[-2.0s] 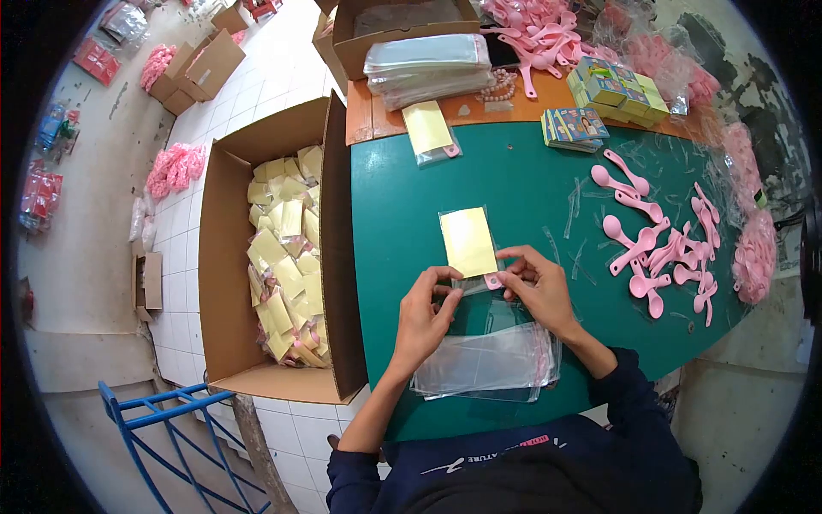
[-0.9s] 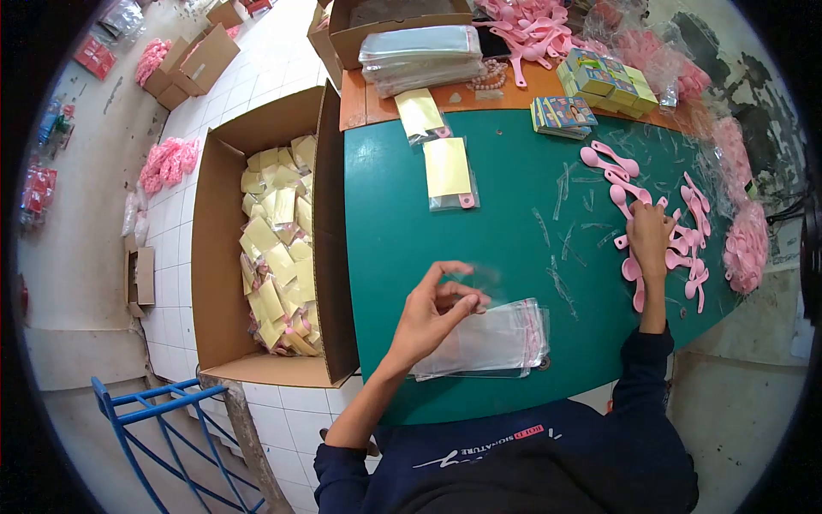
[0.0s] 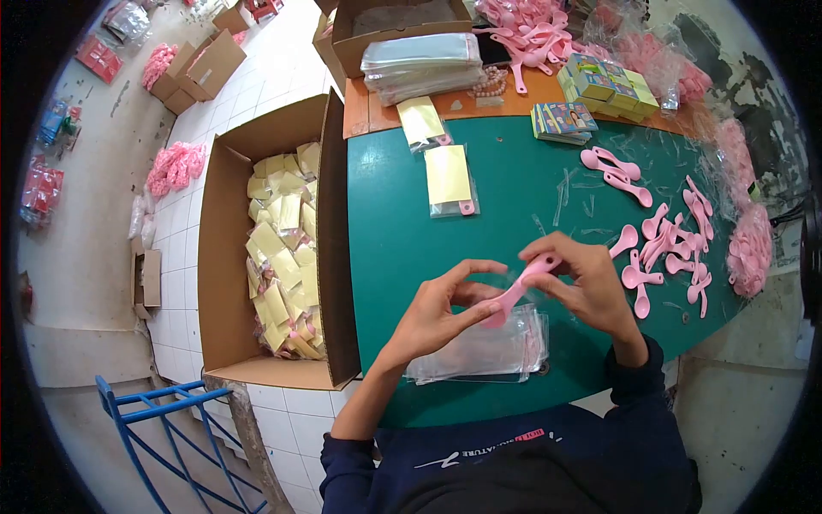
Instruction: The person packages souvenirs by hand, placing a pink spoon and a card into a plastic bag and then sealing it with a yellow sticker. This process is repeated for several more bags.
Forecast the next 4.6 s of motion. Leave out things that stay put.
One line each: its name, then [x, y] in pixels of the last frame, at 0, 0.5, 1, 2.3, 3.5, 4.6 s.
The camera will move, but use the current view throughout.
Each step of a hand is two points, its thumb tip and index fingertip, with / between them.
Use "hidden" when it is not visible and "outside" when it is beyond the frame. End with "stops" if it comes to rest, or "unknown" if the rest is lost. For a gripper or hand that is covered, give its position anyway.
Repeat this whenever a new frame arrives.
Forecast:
clear plastic bag: [498, 296] [472, 289] [451, 267] [490, 291] [471, 262] [475, 286]
pink plastic spoon: [519, 288] [470, 300] [437, 289] [478, 306] [481, 289] [493, 316]
printed card with yellow back: hidden hidden [574, 117] [495, 278] [475, 248] [474, 281]
left hand: [496, 307]/[497, 269] [464, 255]/[481, 264] [427, 232]/[448, 243] [440, 298]/[423, 233] [448, 299]/[445, 262] [465, 335]/[459, 328]
right hand: [532, 280]/[524, 252] [510, 278]/[499, 268] [590, 110]/[597, 106] [521, 288]/[531, 279] [503, 362]/[505, 347] [506, 331]/[508, 320]

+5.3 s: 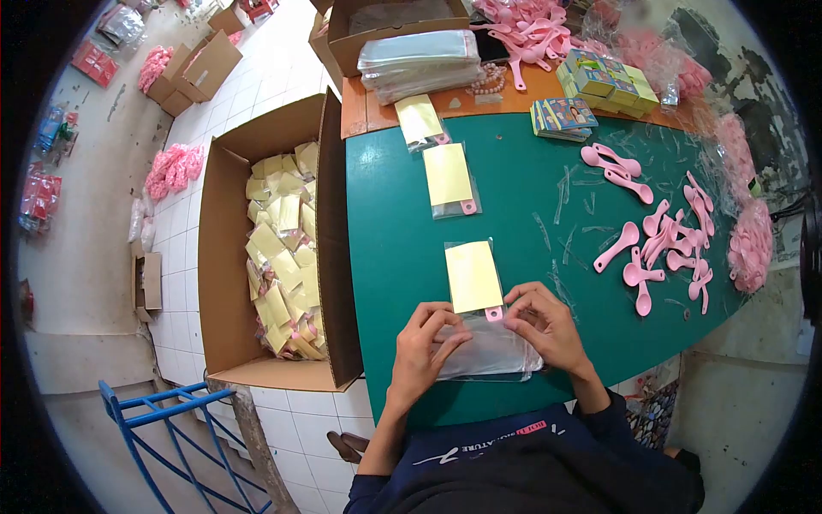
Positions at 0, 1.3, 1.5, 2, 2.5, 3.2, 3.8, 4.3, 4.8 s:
bagged yellow card and pink spoon: [450, 180] [450, 180] [442, 153] [436, 151] stops
clear plastic bag: [474, 281] [427, 98] [417, 104] stops
printed card with yellow back: [473, 276] [429, 91] [417, 102] stops
pink plastic spoon: [618, 247] [618, 247] [613, 254] [598, 263] [556, 279] [502, 304] [455, 305] [464, 293] [502, 299]
clear plastic bag: hidden hidden hidden [484, 339] [489, 313] [496, 311] [476, 298] [476, 276] [509, 296]
printed card with yellow back: hidden hidden hidden hidden hidden hidden [573, 114] [526, 238] [514, 289]
left hand: [470, 334]/[458, 322] [447, 208]/[435, 162] [455, 216]/[453, 180] [499, 322]/[496, 303] [489, 299]/[488, 297] [498, 275]/[507, 275] [459, 273]/[465, 260] [479, 246]/[487, 251] [519, 286]/[518, 241]
right hand: [509, 325]/[510, 316] [601, 209]/[595, 184] [621, 255]/[614, 238] [596, 271]/[596, 257] [571, 272]/[572, 263] [514, 277]/[513, 246] [589, 103]/[598, 101] [558, 229]/[563, 218] [536, 298]/[540, 277]

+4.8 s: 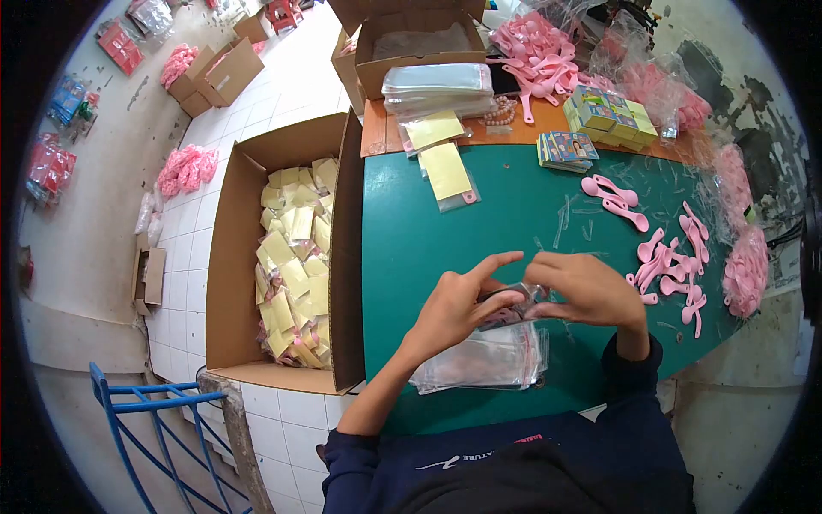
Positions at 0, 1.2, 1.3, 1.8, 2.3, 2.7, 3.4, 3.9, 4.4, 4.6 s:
pink plastic spoon: [503, 299] [504, 308] [489, 309] [501, 255] hidden hidden [470, 300] [473, 299] [458, 310] [475, 309]
clear plastic bag: [509, 305] [510, 296] [498, 295] [510, 246] [469, 260] [468, 259] [457, 275] [458, 276] [452, 283] [455, 285]
printed card with yellow back: [514, 302] [512, 288] [502, 286] [503, 240] [469, 242] [467, 247] [455, 263] [455, 264] [453, 275] [452, 279]
thin clear plastic strip: hidden hidden hidden hidden hidden hidden hidden [499, 319] [495, 351] [482, 357]
left hand: [518, 296]/[519, 257] [515, 292]/[481, 219] [488, 292]/[470, 221] [448, 261]/[412, 212] [450, 316]/[442, 279] [453, 312]/[454, 279] [449, 316]/[461, 304] [452, 324]/[462, 308] [455, 346]/[455, 318] [473, 358]/[469, 331]
right hand: [533, 308]/[537, 289] [512, 296]/[512, 280] [515, 282]/[514, 271] [529, 246]/[531, 234] [473, 316]/[472, 303] [468, 330]/[474, 320] [615, 215]/[613, 211] [531, 313]/[527, 313] [525, 339]/[519, 339] [510, 354]/[505, 353]

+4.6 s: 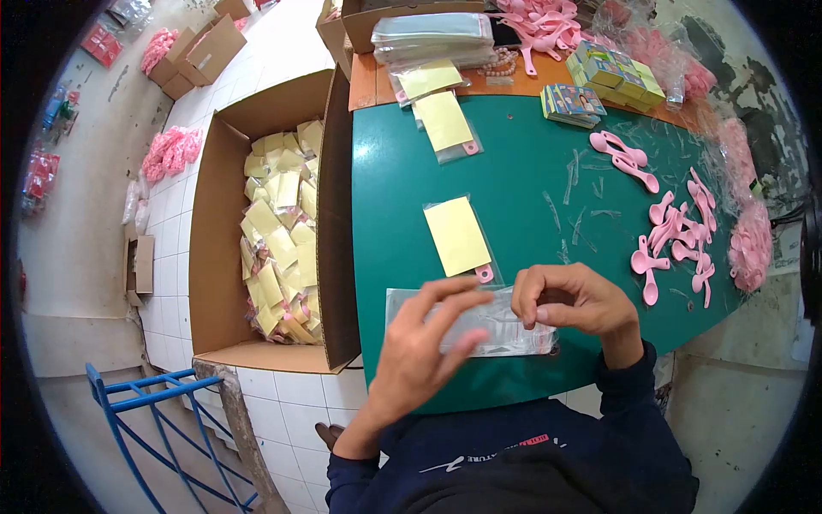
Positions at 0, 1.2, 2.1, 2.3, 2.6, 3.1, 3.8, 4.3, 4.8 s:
thin clear plastic strip: [501, 324] [468, 383] [477, 323] [472, 294] [477, 295] [487, 316] [489, 318] [495, 316] [496, 315]
left hand: [488, 326]/[484, 294] [494, 372]/[455, 361] [448, 322]/[443, 321] [428, 310]/[425, 306] [447, 315]/[442, 300] [451, 328]/[463, 319] [473, 325]/[461, 322] [481, 319]/[464, 319] [473, 323]/[458, 316]
right hand: [535, 320]/[528, 318] [492, 366]/[494, 339] [504, 325]/[505, 318] [515, 293]/[517, 288] [515, 288]/[517, 287] [514, 308]/[515, 305] [510, 312]/[517, 306] [508, 316]/[518, 306] [520, 307]/[528, 286]

